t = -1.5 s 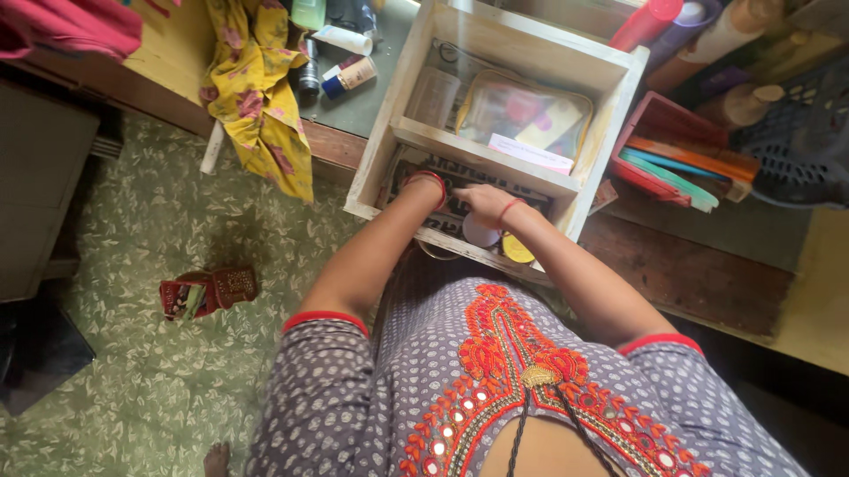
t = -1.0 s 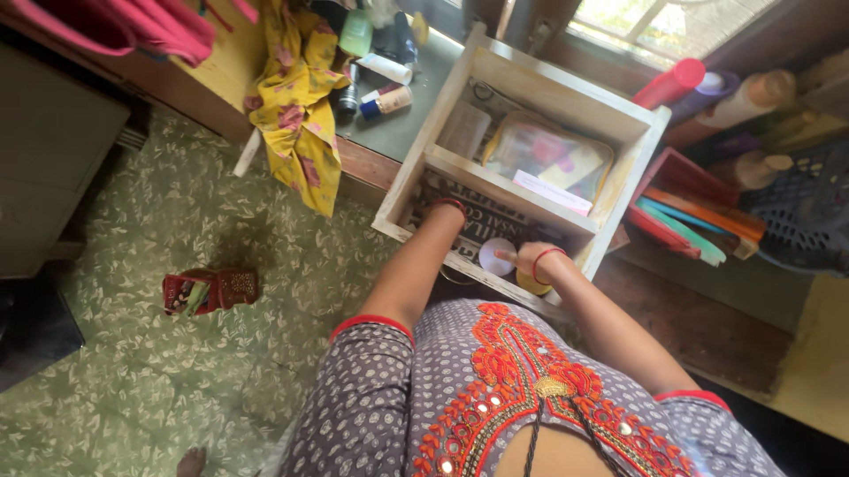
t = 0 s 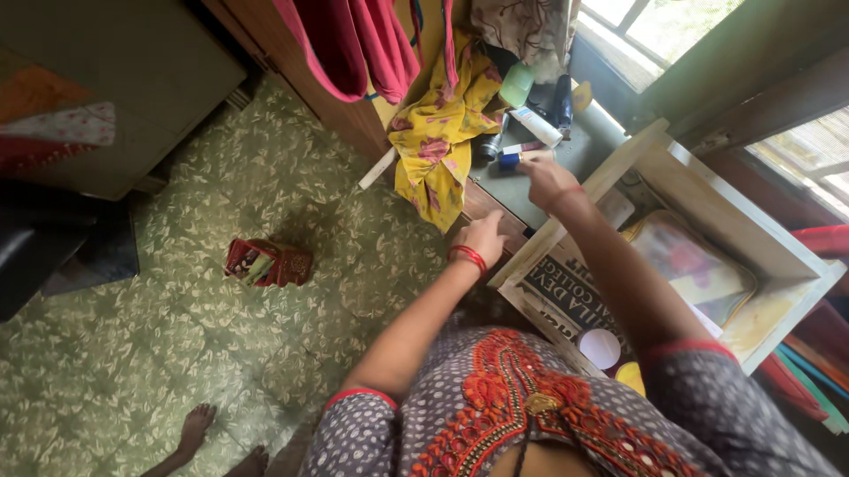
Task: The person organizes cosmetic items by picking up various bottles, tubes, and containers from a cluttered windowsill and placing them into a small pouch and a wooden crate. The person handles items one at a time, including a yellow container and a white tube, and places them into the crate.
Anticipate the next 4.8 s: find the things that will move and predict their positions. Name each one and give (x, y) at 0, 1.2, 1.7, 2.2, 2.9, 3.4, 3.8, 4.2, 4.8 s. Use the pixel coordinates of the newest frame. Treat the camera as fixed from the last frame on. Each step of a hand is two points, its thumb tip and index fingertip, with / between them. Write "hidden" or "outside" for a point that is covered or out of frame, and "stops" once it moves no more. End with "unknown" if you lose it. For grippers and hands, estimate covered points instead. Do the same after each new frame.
beige foundation bottle with navy cap: (525, 158) (496, 226) (454, 209) (443, 206) (467, 190) (537, 221) (612, 294) (651, 393) (614, 358)
white cream tube: (536, 126) (536, 126) (536, 126) (534, 107) (552, 204) (630, 241) (669, 290) (663, 318) (634, 308)
left hand: (504, 236)/(500, 212) (515, 251)/(515, 242) (476, 223)/(475, 225) (464, 214)/(468, 210) (508, 207)/(489, 194) (582, 242)/(561, 218) (655, 322)/(638, 281) (655, 365)/(645, 337) (610, 323)/(593, 316)
right hand: (537, 183)/(519, 169) (517, 220)/(506, 197) (531, 134)/(541, 106) (532, 132)/(548, 111) (586, 218)/(587, 184) (654, 251)/(664, 218) (661, 284)/(658, 255) (638, 289)/(630, 258) (618, 285)/(627, 251)

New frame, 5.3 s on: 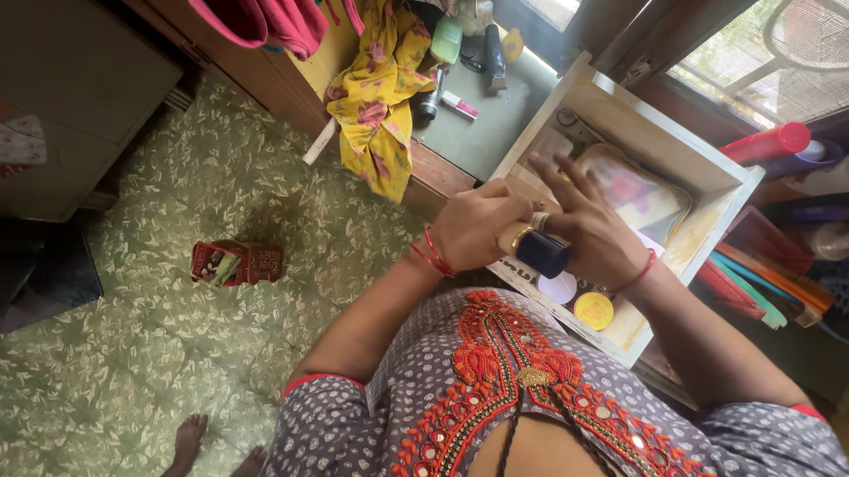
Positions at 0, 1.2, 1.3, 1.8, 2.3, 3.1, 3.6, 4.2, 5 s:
beige foundation bottle with navy cap: (533, 248) (480, 168) (465, 168) (484, 175) (496, 180) (508, 181) (520, 173) (620, 128) (573, 111)
white cream tube: (540, 219) (525, 225) (564, 205) (574, 113) (566, 110) (574, 123) (566, 122) stops
left hand: (527, 228)/(527, 211) (509, 181)/(502, 174) (488, 179)/(479, 177) (502, 189)/(488, 185) (516, 196)/(497, 193) (526, 199)/(506, 191) (535, 201)/(516, 180) (533, 196)/(534, 164) (506, 189)/(517, 161)
right hand: (545, 239)/(530, 221) (524, 239)/(540, 224) (565, 212)/(582, 201) (579, 133)/(587, 112) (581, 126)/(582, 117) (597, 146)/(589, 131) (589, 140)/(607, 124) (610, 147)/(631, 109) (586, 127)/(576, 112)

